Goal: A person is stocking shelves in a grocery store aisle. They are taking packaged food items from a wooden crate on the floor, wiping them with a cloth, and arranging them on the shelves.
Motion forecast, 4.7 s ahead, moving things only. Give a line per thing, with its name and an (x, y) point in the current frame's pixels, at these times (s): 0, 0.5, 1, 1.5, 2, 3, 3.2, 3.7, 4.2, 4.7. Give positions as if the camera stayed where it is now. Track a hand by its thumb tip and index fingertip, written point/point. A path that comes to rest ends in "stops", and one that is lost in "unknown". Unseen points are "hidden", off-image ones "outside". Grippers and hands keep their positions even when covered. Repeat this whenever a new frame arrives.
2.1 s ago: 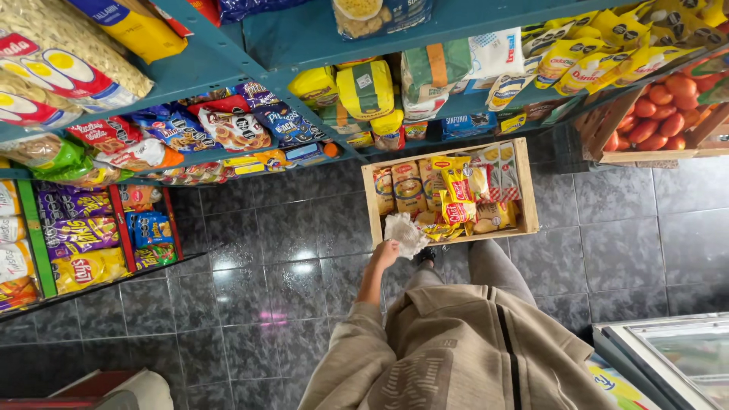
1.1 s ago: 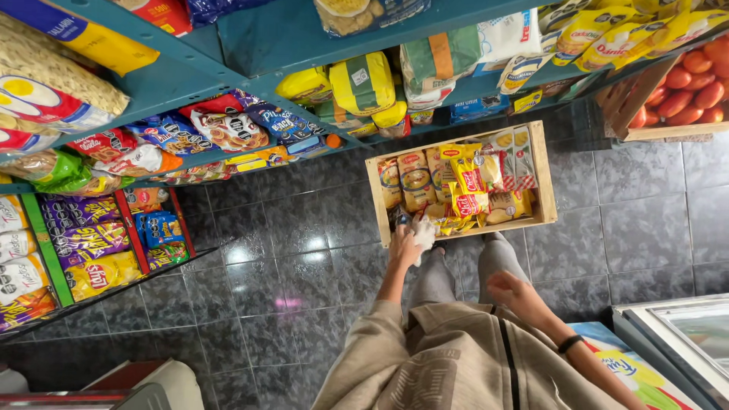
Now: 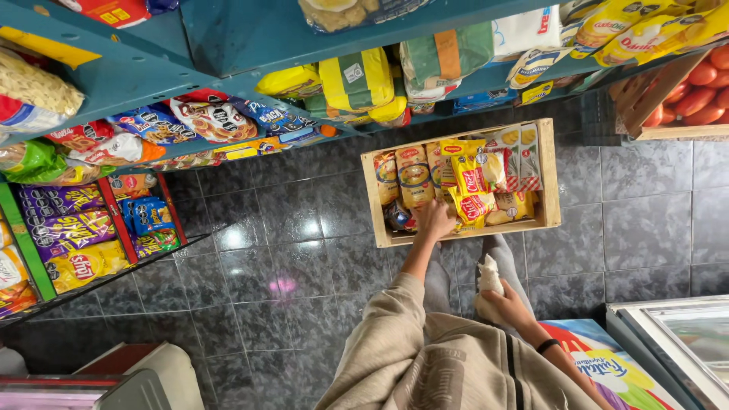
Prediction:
white cloth: (489, 285) (513, 281) (556, 282) (549, 275) (526, 247) (589, 220) (552, 247) outside (610, 286) outside
yellow Verizzia polenta bag: (413, 177) (413, 177) (413, 177) (401, 191) (458, 222) (527, 236) (521, 232) (556, 218) (547, 182) (528, 204)
left hand: (454, 216)/(446, 205) (437, 177)/(439, 186) (444, 171)/(442, 183) (407, 197)/(401, 190) (463, 257)/(447, 217) (529, 239)/(552, 251) (520, 220)/(544, 228) (550, 228)/(583, 228) (530, 186)/(583, 177) (523, 191)/(590, 186)
right hand: (479, 293)/(486, 284) (509, 286)/(510, 277) (553, 288)/(554, 284) (551, 279)/(551, 265) (519, 271)/(528, 223) (614, 246)/(605, 219) (570, 282)/(555, 249) outside (635, 303)/(610, 292) outside

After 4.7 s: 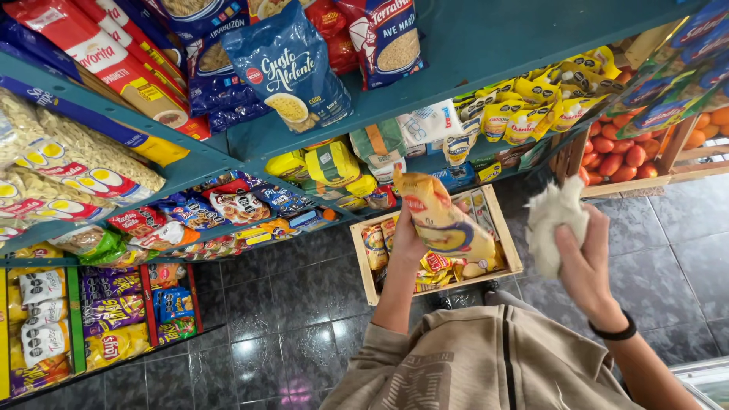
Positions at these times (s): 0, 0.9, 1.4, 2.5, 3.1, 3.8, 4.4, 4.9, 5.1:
white cloth: (555, 223) (529, 247) (532, 241) (569, 102) outside outside (563, 22) (606, 25) (600, 26)
yellow Verizzia polenta bag: (442, 222) (465, 216) (525, 162) outside outside outside outside outside outside
left hand: (408, 197)/(442, 189) (424, 180)/(469, 170) (530, 124)/(522, 124) outside outside outside outside outside outside
right hand: (565, 229)/(575, 214) (519, 260)/(516, 237) (511, 224)/(518, 218) (558, 119)/(563, 115) outside outside outside outside outside

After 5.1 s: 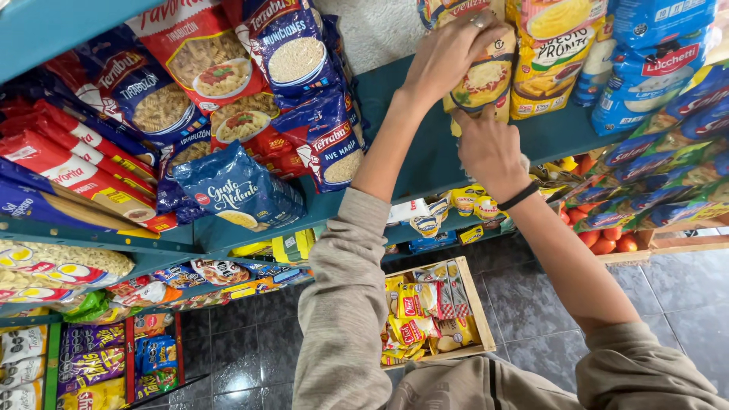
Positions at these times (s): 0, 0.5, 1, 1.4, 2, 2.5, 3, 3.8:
white cloth: (524, 165) (462, 163) (488, 171) (489, 173) (489, 114) (512, 156) (468, 365) outside
yellow Verizzia polenta bag: (483, 77) (484, 77) (479, 77) (483, 77) (477, 74) (478, 83) (461, 144) (461, 144)
left hand: (498, 42)/(497, 25) (506, 26)/(491, 53) (450, 47)/(451, 42) (460, 49)/(454, 26) (474, 121)/(449, 72) (474, 120)/(446, 73) (395, 262)/(408, 246) (366, 313)/(360, 320)
right hand: (467, 132)/(453, 109) (467, 133)/(449, 120) (486, 131)/(473, 137) (486, 134)/(476, 137) (481, 113)/(479, 116) (510, 134)/(506, 128) (469, 351)/(462, 335) (442, 403)/(435, 396)

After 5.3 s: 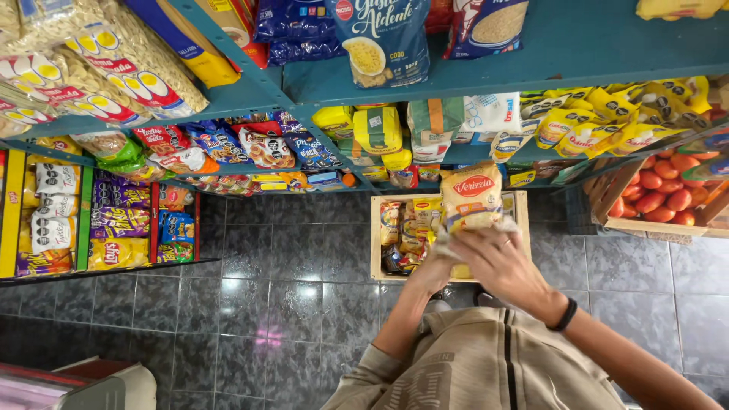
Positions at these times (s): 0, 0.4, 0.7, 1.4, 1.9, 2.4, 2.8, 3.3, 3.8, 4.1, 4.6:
white cloth: (473, 236) (499, 217) (508, 220) (536, 228) (492, 243) (537, 179) (554, 197) (514, 236) (531, 242) (545, 247) (542, 234)
yellow Verizzia polenta bag: (472, 214) (488, 216) (492, 207) (490, 198) (493, 191) (485, 203) (492, 208) (465, 229) (479, 238) (483, 218) (496, 194)
left hand: (477, 264)/(463, 220) (495, 259)/(483, 215) (464, 201)/(490, 199) (449, 180)/(497, 180) (465, 179)/(498, 185) (493, 215)/(494, 191) (481, 208)/(484, 212) (449, 198)/(471, 180) (467, 215)/(481, 183) (454, 180)/(498, 159) (487, 171)/(478, 181)
right hand: (470, 255)/(449, 242) (492, 239)/(470, 224) (490, 238)/(471, 231) (538, 248)/(524, 238) (505, 262)/(493, 249) (547, 201)/(527, 195) (552, 200)/(547, 173) (518, 224)/(491, 202) (529, 235)/(511, 216) (553, 248)/(536, 231) (514, 256)/(490, 238)

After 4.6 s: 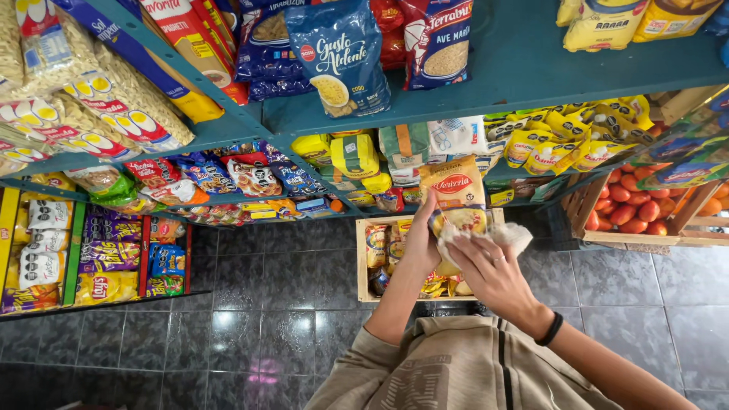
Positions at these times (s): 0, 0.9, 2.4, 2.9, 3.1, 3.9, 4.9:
white cloth: (492, 239) (524, 246) (637, 30) (646, 5) (608, 104) (594, 97) (582, 107)
yellow Verizzia polenta bag: (458, 207) (487, 210) (574, 12) (574, 21) (583, 12) outside outside
left hand: (439, 185)/(439, 196) (458, 210)/(466, 211) outside (586, 26)/outside (590, 12)/outside outside (592, 10)/outside
right hand: (470, 261)/(446, 245) (524, 213)/(514, 198) outside outside (589, 52)/(612, 22) (586, 59)/(647, 48) (592, 47)/(639, 43)

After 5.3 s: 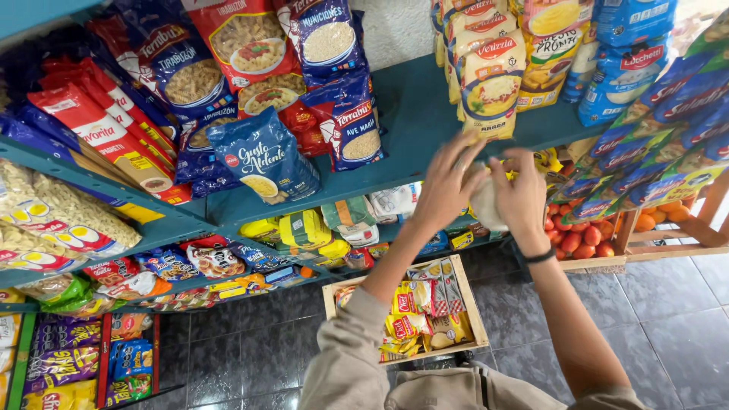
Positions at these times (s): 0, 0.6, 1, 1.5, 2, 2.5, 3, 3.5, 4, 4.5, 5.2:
white cloth: (487, 200) (469, 365) outside outside (455, 406) (395, 320) (386, 274) (399, 285) (413, 257) (439, 310) (427, 290)
yellow Verizzia polenta bag: hidden (352, 309) (352, 309) (352, 309) (357, 305) (399, 338) (414, 320) (406, 293) (414, 300) (418, 295) (396, 301)
left hand: (487, 171)/(488, 137) (390, 360)/(391, 363) (357, 340)/(362, 336) (357, 312)/(337, 305) (356, 308)/(350, 298) (388, 343)/(384, 327) (374, 305)/(394, 302) (369, 286)/(384, 285) (383, 302)/(393, 296) (396, 281)/(411, 281) (376, 300)/(380, 309)
right hand: (492, 160)/(506, 155) (466, 347)/(464, 334) (471, 405)/(465, 397) (456, 402)/(450, 395) (463, 397)/(456, 389) (399, 343)/(398, 318) (387, 279)/(381, 269) (414, 300)/(403, 290) (428, 256)/(421, 242) (412, 289)/(409, 277) (428, 269)/(414, 267)

